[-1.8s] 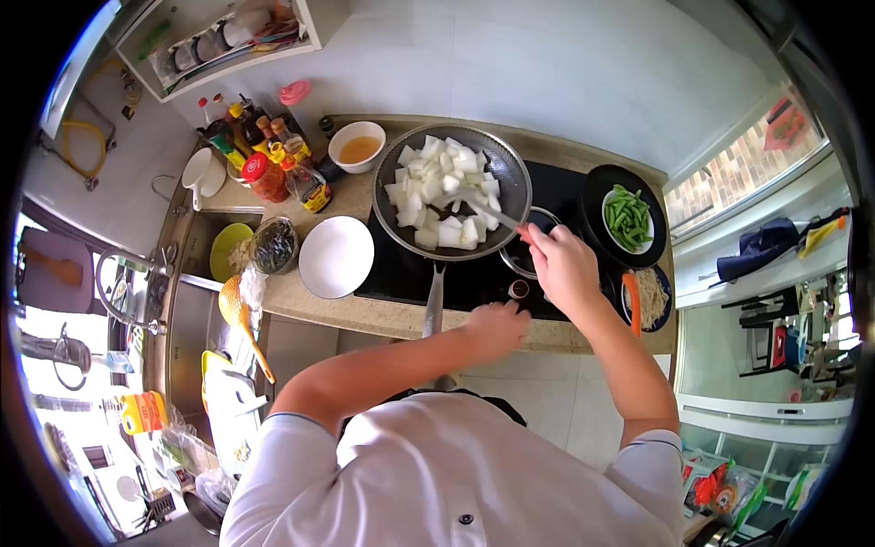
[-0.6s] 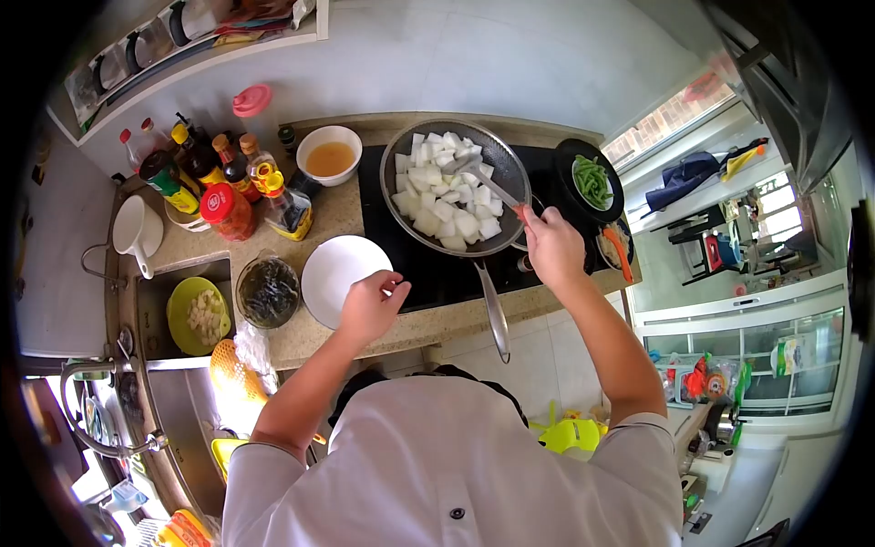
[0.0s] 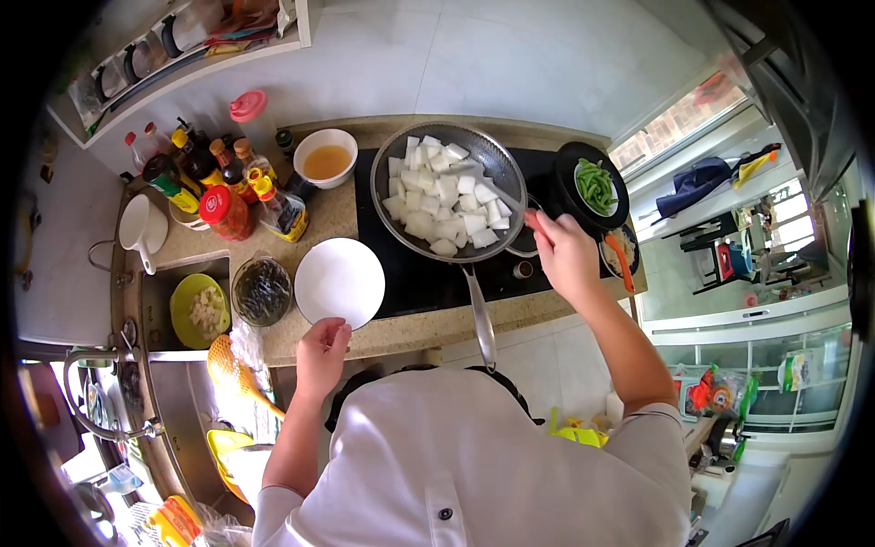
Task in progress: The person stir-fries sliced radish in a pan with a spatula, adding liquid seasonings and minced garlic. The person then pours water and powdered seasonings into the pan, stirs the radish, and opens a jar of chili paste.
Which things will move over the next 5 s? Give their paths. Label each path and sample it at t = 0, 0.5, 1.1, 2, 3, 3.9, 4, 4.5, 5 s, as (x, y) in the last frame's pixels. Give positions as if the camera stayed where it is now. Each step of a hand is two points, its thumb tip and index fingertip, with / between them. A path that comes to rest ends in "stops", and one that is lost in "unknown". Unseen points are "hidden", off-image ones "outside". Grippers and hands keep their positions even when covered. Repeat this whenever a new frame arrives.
metal spatula with red handle: (511, 202) (465, 230) (482, 238) stops
soy sauce bottle with yellow flip cap: (280, 211) (280, 211) (321, 205) (526, 201) (552, 206) (524, 221) stops
left hand: (344, 327)/(344, 324) (277, 227)/(254, 220) (321, 163)/(301, 161) (363, 357)/(360, 356) (372, 343)/(369, 344) (371, 347)/(369, 346) stops
right hand: (541, 234)/(540, 214) (514, 285)/(514, 260) (404, 259)/(427, 200) (506, 192)/(507, 176) (536, 206)/(533, 194) (500, 219)/(500, 204) (498, 224)/(497, 210) (496, 229)/(493, 216) (496, 225)/(493, 215)

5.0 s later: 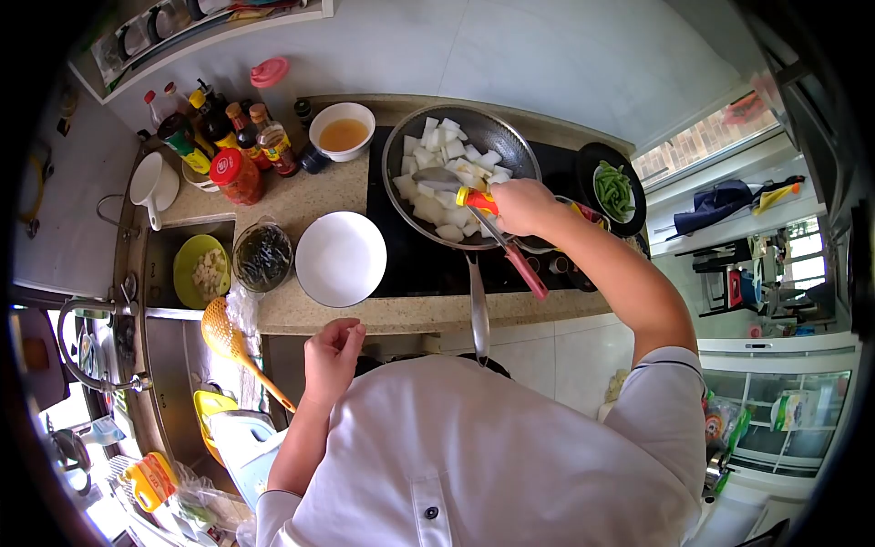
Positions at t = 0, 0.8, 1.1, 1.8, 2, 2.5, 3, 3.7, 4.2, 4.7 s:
soy sauce bottle with yellow flip cap: (529, 216) (543, 225) (557, 221) (289, 186) stops
dark sauce bottle with orange-brown cap: (273, 142) (273, 142) (273, 142) (273, 142) (273, 142) (269, 147) (276, 103) (513, 165) (558, 189) (550, 176)
left hand: (359, 327)/(357, 327) (364, 324)/(360, 325) (361, 322)/(358, 321) (266, 304)/(266, 305) (217, 253)/(221, 262) (268, 125)/(260, 116) (273, 53)/(250, 60) (385, 137)/(404, 194) (404, 312)/(398, 325) (390, 315)/(383, 331)
right hand: (506, 215)/(503, 205) (521, 225)/(521, 210) (527, 196)/(531, 172) (264, 166)/(277, 156) (264, 173)/(278, 166) (304, 201)/(321, 155) (299, 133)/(329, 83) (507, 208)/(522, 158) (563, 208)/(570, 170) (555, 191)/(555, 158)

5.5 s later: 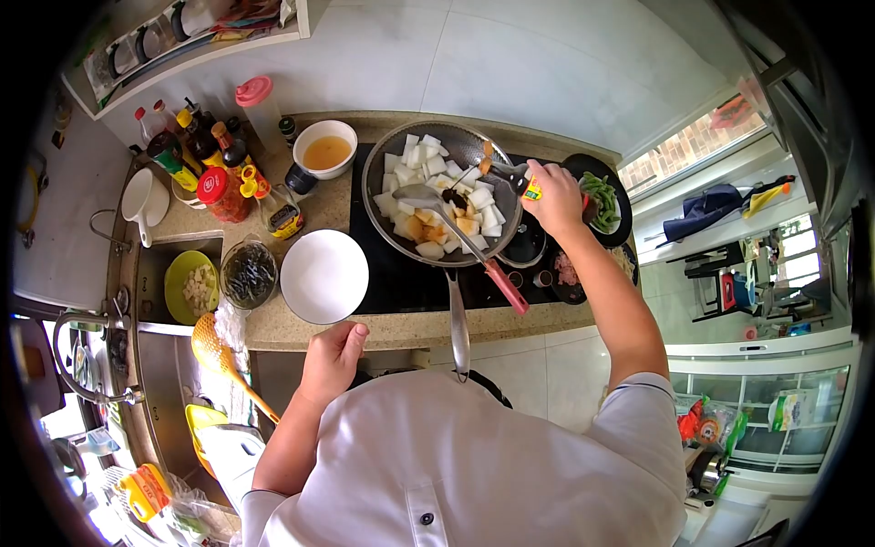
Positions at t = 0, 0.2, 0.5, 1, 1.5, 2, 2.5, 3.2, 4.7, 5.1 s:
metal spatula with red handle: (469, 243) (469, 243) (469, 243) (471, 243) (473, 242) (481, 200) (541, 201) (492, 212) (542, 212) (471, 214)
dark sauce bottle with orange-brown cap: (521, 178) (525, 169) (453, 191) (307, 139) (251, 140) (266, 138) stops
left hand: (363, 326)/(358, 346) (362, 298)/(358, 310) (425, 186)/(395, 106) (278, 108)/(276, 73) (257, 109)/(257, 97) (263, 112)/(260, 104) (243, 111)/(244, 93) (383, 279)/(377, 266) (332, 200)/(324, 199) (403, 197)/(375, 194)
right hand: (527, 199)/(531, 163) (515, 195)/(534, 158) (439, 232)/(454, 177) (300, 178)/(332, 117) (506, 299)/(524, 275) (516, 233)/(530, 230) (570, 196)/(600, 198) (559, 246)/(561, 228) (579, 208)/(608, 209) (515, 218)/(521, 223)

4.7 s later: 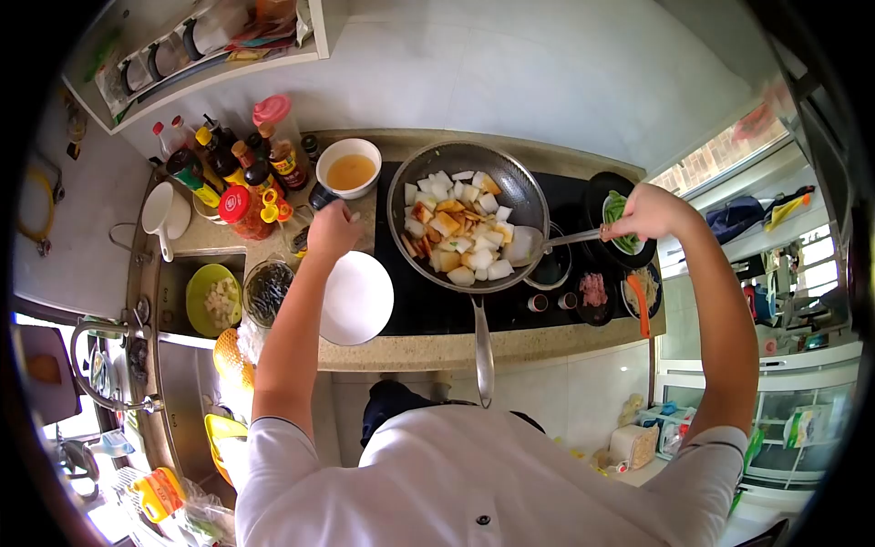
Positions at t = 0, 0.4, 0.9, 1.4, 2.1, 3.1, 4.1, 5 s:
metal spatula with red handle: (569, 238) (503, 241) (578, 240) (526, 231) (556, 202) (526, 225) (521, 210) (566, 218)
left hand: (357, 223)/(348, 222) (429, 226)/(401, 223) (415, 351)/(400, 347) (445, 371)/(432, 367) (433, 369)/(423, 368) (424, 368)/(414, 367) (437, 356)/(425, 356) (455, 355)/(455, 344)
right hand: (607, 238)/(635, 237) (542, 246)/(548, 250) (626, 230)/(629, 242) (553, 257)/(554, 250) (588, 223)/(585, 214) (583, 252)/(580, 238) (550, 239)/(552, 228) (607, 243)/(608, 234)

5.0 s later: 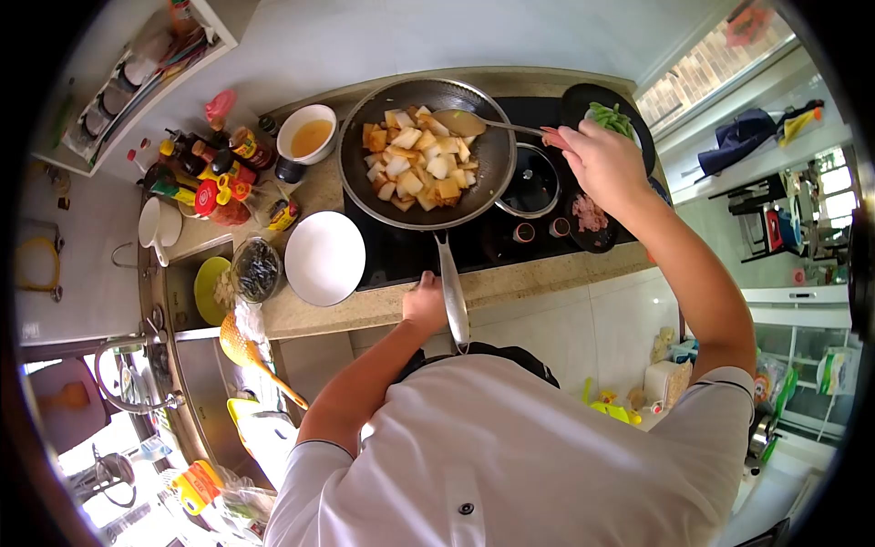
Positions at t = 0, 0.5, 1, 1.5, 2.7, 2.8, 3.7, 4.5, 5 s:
metal spatula with red handle: (511, 127) (514, 137) (478, 156) (524, 131) (486, 204) (488, 203) (482, 113) (497, 158) (452, 143)
left hand: (441, 301)/(440, 289) (436, 299)/(431, 297) (388, 185)/(376, 182) (351, 261)/(343, 257) (374, 312)/(368, 302) (376, 314)/(370, 304) (357, 314)/(353, 306) (345, 321)/(342, 314) (360, 317)/(356, 309)
right hand: (569, 148)/(569, 137) (558, 137)/(575, 137) (531, 189)/(531, 166) (562, 123)/(596, 121) (570, 255)/(541, 228) (562, 254)/(536, 227) (516, 122)/(552, 133) (544, 146)/(556, 156) (531, 151)/(535, 136)

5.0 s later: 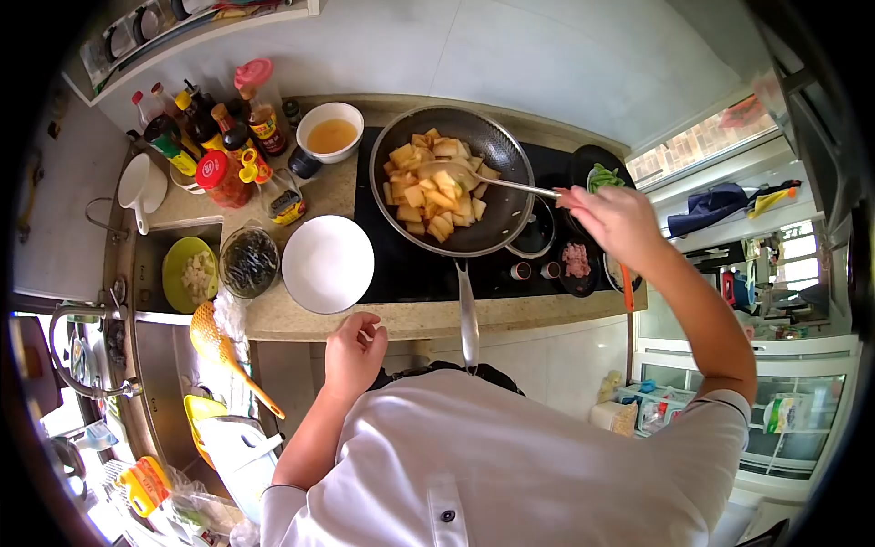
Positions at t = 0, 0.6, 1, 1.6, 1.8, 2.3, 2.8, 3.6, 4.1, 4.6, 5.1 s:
metal spatula with red handle: (509, 185) (492, 210) (544, 207) (506, 199) (527, 189) (499, 164) (548, 166) (489, 189) (481, 201) stops
green and yellow squeeze bottle: (174, 146) (174, 146) (174, 146) (174, 146) (174, 146) (174, 146) (174, 146) (174, 146) (146, 144) (310, 194) (485, 255)
left hand: (380, 331)/(375, 322) (376, 336)/(371, 327) (388, 332)/(383, 322) (370, 330)/(365, 321) (372, 328)/(367, 320) (370, 334)/(363, 326) (358, 330)/(354, 322) (177, 158)/(143, 163) (155, 127)/(116, 138) (341, 236)/(259, 98) (422, 351)/(384, 289)
right hand: (576, 208)/(581, 196) (530, 218)/(535, 225) (600, 218)/(598, 243) (545, 209)/(559, 210) (580, 210)/(589, 207) (547, 197)/(550, 182) (602, 174)/(606, 164) (550, 231)/(537, 211) (525, 243)/(538, 214) (268, 313)/(286, 219) (486, 272)/(493, 239)

